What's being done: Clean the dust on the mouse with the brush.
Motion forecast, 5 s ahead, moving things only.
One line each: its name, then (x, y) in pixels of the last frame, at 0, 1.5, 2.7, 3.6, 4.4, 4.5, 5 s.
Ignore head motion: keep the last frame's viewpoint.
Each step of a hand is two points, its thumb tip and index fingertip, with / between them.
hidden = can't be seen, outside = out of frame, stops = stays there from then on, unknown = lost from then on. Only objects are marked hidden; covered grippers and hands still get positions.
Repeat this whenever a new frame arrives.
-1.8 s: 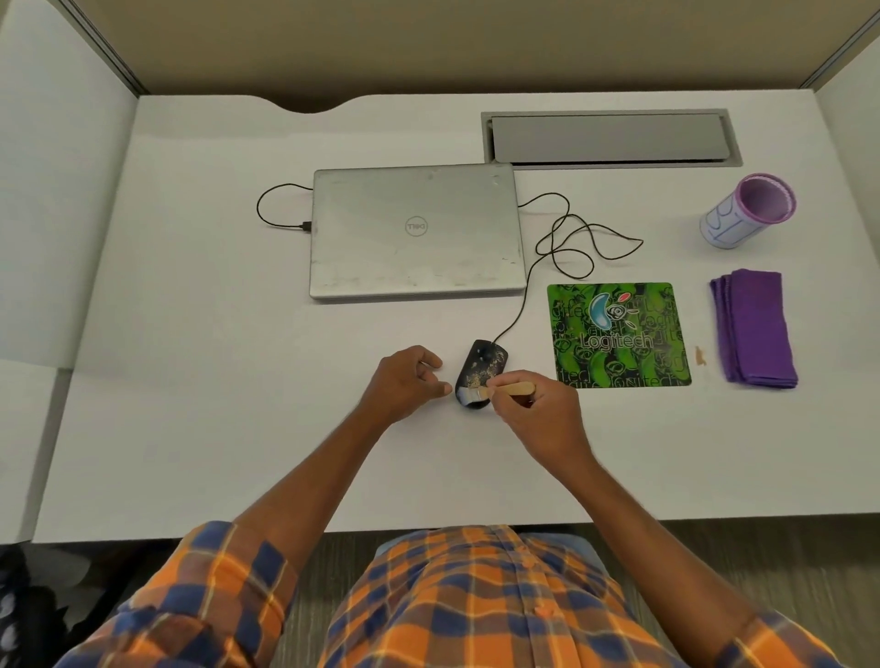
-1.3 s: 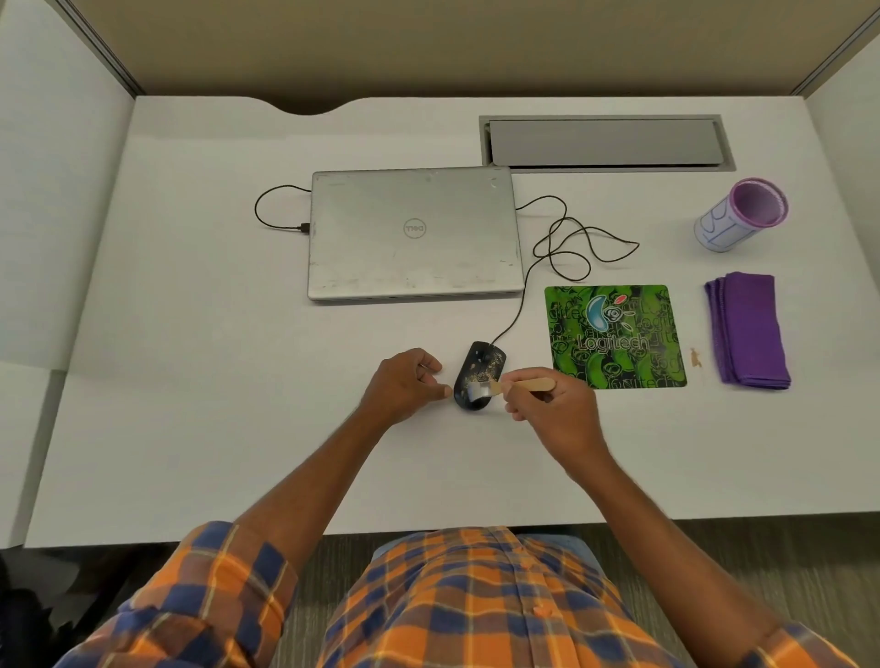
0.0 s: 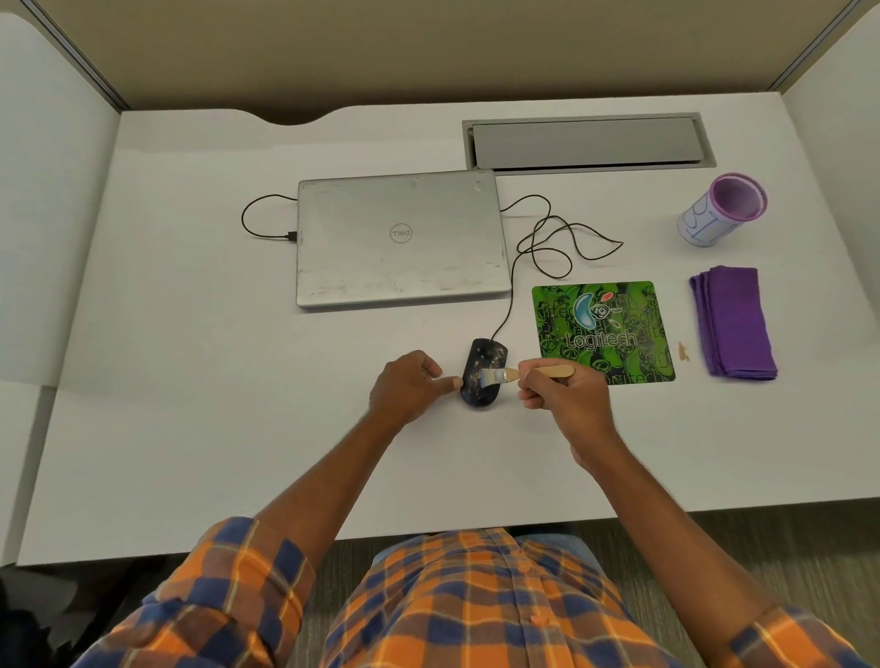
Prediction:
small wooden-handled brush: (527, 373) (529, 370) (533, 377) (557, 378) (537, 355) (539, 351) (543, 343)
left hand: (461, 380)/(435, 377) (489, 411)/(476, 333) stops
right hand: (526, 380)/(520, 370) (532, 377)/(526, 368) (534, 380)/(530, 374) (552, 378)/(549, 372) (539, 354)/(536, 352) (540, 351)/(536, 350) (542, 341)/(541, 344)

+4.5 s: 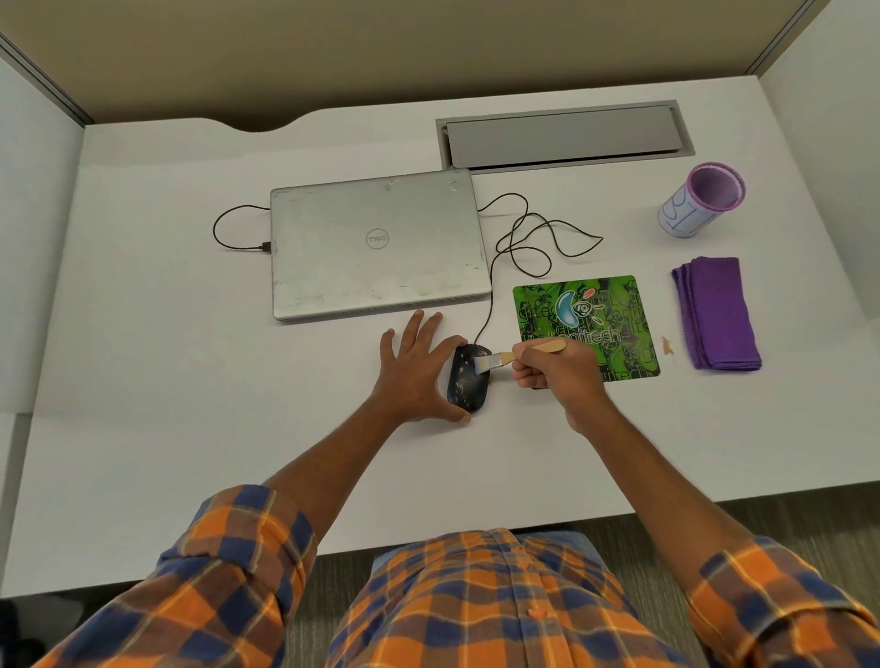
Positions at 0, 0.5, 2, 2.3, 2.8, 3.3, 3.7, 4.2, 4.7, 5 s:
small wooden-handled brush: (520, 354) (525, 345) (538, 379) (504, 393) (509, 402) (535, 380) (532, 370) (543, 356) (590, 337) (664, 324)
left hand: (470, 415)/(456, 337) (470, 416)/(456, 338) (467, 417)/(455, 338) (467, 418)/(455, 338) (466, 417)/(455, 339) (467, 418)/(455, 339) (468, 417)/(456, 338) (489, 383)/(467, 338) (590, 318)/(587, 332) (670, 303)/(663, 319)
right hand: (521, 354)/(517, 353) (523, 344)/(522, 346) (536, 378)/(534, 376) (507, 393)/(503, 390) (511, 402)/(507, 396) (535, 383)/(532, 376) (533, 371)/(530, 364) (548, 355)/(541, 349) (612, 346)/(610, 329) (678, 328)/(683, 321)

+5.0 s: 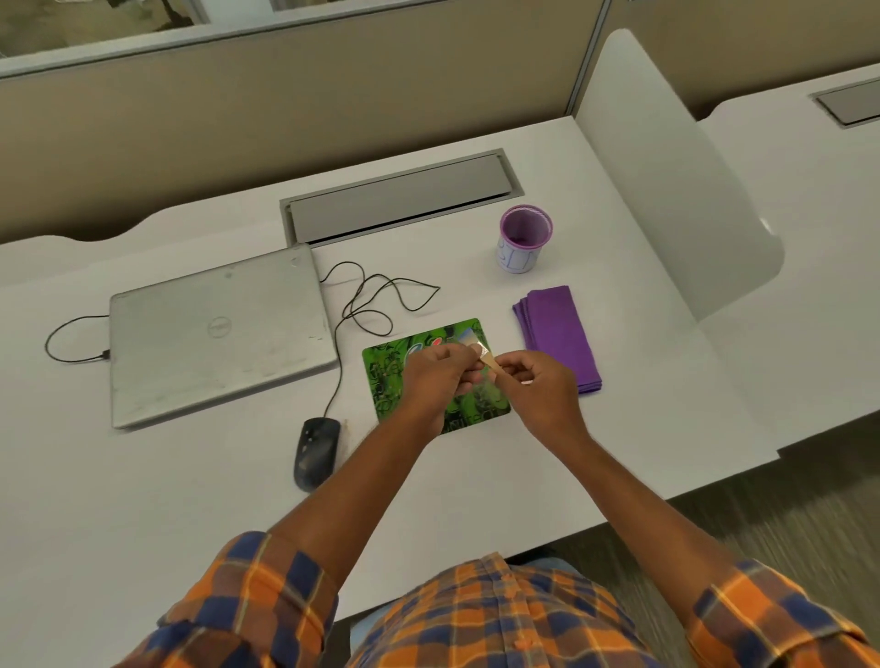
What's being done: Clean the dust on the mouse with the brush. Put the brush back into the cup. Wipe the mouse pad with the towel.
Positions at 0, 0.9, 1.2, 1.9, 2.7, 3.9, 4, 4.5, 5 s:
small wooden-handled brush: (492, 365) (587, 299) stops
folded purple towel: (558, 336) (558, 336) (558, 336) (558, 336) (552, 336) (431, 371) (430, 370) (432, 368) (450, 387)
left hand: (477, 350)/(479, 364) (577, 296)/(591, 289) (581, 296)/(594, 284) (561, 326)/(567, 300) (511, 353)/(506, 314) (422, 430)/(383, 347) (421, 433)/(389, 347) stops
right hand: (492, 372)/(497, 363) (599, 302)/(599, 301) (596, 297)/(599, 307) (585, 306)/(596, 297) (541, 347)/(551, 311) (421, 383)/(431, 336) (419, 383)/(426, 337) (435, 369)/(440, 333) (448, 403)/(455, 367)

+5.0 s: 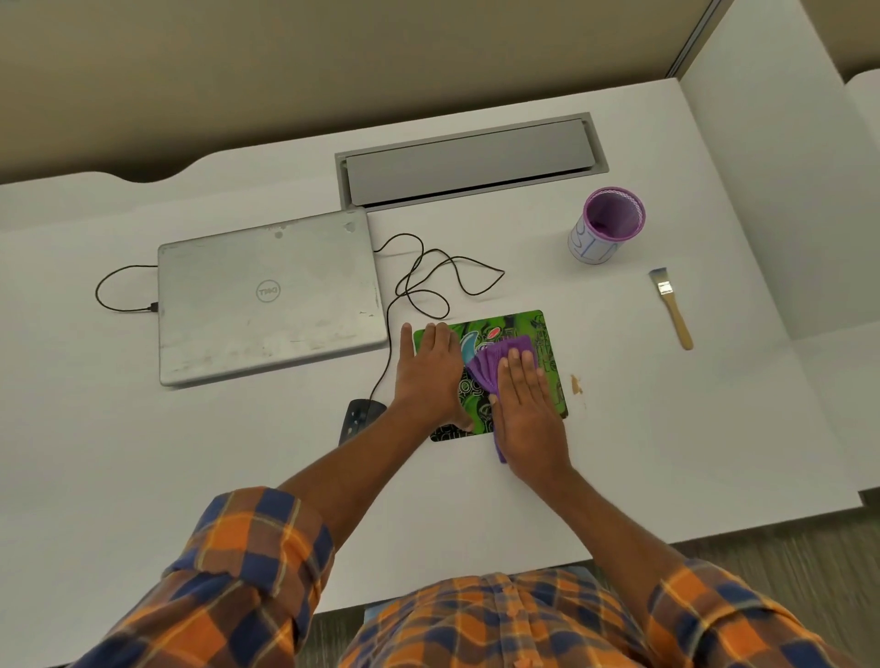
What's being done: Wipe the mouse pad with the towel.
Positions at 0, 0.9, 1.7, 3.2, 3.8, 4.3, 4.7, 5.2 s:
folded purple towel: (505, 383) (511, 350) (458, 359) (452, 416) (477, 390) (479, 384) (519, 359) (460, 371)
left hand: (472, 426)/(448, 334) (475, 425)/(448, 331) (408, 364)/(438, 291) (408, 380)/(444, 310) (422, 385)/(448, 327) (435, 384)/(449, 326) (429, 379)/(443, 326) (423, 348)/(433, 320)
right hand: (501, 400)/(513, 364) (502, 361)/(516, 330) (452, 371)/(450, 339) (451, 432)/(435, 401) (472, 396)/(471, 365) (468, 380)/(477, 347) (495, 348)/(517, 319) (427, 380)/(423, 352)

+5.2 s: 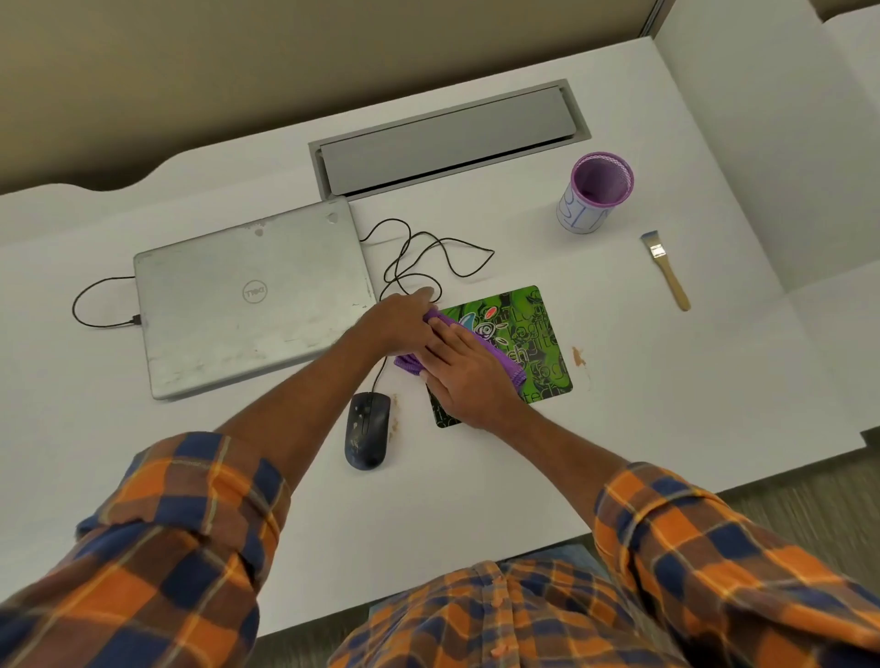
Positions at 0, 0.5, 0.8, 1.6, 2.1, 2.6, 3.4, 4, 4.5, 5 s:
folded purple towel: (463, 353) (478, 342) (509, 336) (490, 387) (465, 409) (522, 353) (538, 352) (559, 416) (542, 420) (573, 422)
green Logitech mouse pad: (494, 354) (494, 354) (494, 354) (494, 354) (494, 354) (494, 354) (492, 358) (493, 361) (473, 379) (474, 365)
left hand: (421, 334)/(428, 305) (427, 339)/(422, 316) (439, 360)/(441, 313) (446, 322)/(441, 310) (446, 339)/(443, 307) (462, 366)/(443, 305) (472, 391)/(439, 306) (473, 391)/(440, 305) (404, 417)/(390, 365) (510, 418)/(507, 382)
right hand: (428, 366)/(421, 339) (454, 340)/(466, 310) (490, 324)/(513, 295) (467, 386)/(479, 349) (439, 416)/(443, 376) (500, 347)/(520, 311) (514, 352)/(521, 314) (554, 440)/(558, 400) (550, 425)/(558, 389) (583, 411)/(598, 377)

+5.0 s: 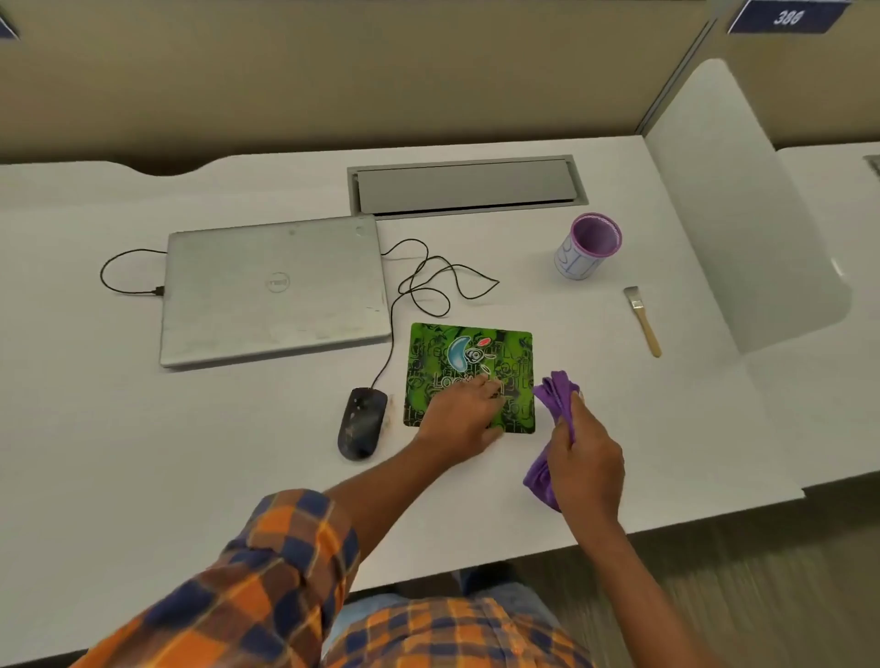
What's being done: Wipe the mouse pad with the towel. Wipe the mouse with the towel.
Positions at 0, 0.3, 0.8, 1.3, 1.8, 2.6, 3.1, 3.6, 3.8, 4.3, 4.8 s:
folded purple towel: (555, 434) (558, 423) (553, 407) (548, 410) (490, 414) (368, 424) (377, 427) (373, 432) (376, 434) (368, 443) (364, 450)
left hand: (497, 428)/(497, 397) (513, 424)/(506, 400) (516, 415)/(512, 397) (524, 413)/(514, 388) (438, 433)/(414, 388) (356, 464)/(351, 373) (357, 461)/(358, 380) stops
right hand: (565, 424)/(581, 396) (567, 411)/(576, 386) (562, 395)/(571, 367) (559, 395)/(568, 368) (496, 395)/(504, 362) (353, 448)/(356, 400) (352, 445)/(353, 421) (359, 418)/(355, 402) (360, 445)/(354, 423) (354, 440)/(357, 422) (357, 408)/(367, 400)

